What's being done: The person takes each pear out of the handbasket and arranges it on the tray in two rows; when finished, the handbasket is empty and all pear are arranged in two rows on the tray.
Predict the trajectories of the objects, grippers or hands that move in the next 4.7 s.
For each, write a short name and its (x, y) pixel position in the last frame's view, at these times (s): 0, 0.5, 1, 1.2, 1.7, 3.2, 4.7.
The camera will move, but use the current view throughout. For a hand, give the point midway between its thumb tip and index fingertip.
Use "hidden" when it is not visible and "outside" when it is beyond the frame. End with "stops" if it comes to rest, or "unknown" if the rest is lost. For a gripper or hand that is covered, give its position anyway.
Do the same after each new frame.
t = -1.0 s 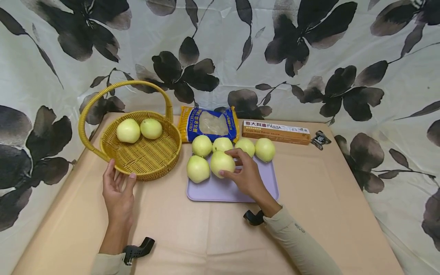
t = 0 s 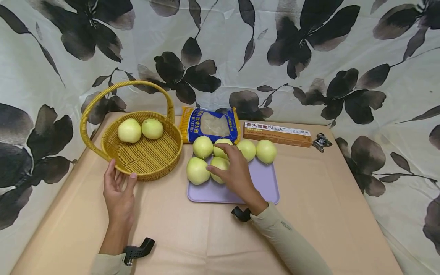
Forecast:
darker green pear: (153, 128) (153, 128) (153, 128) (151, 129) (149, 128) (181, 150) (244, 170)
right hand: (209, 157) (163, 147) (144, 132) (143, 129) (142, 128) (176, 148) (242, 169)

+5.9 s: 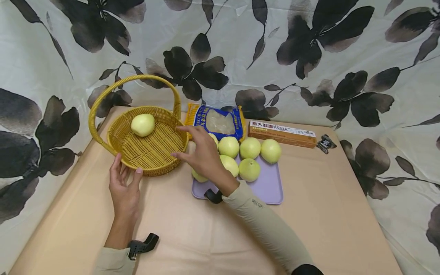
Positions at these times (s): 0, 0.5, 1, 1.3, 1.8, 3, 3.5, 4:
pale green pear: (143, 125) (143, 125) (141, 125) (141, 125) (137, 135) (157, 146) (199, 157) (248, 164)
right hand: (172, 141) (142, 133) (133, 129) (133, 129) (132, 134) (149, 144) (194, 156) (246, 162)

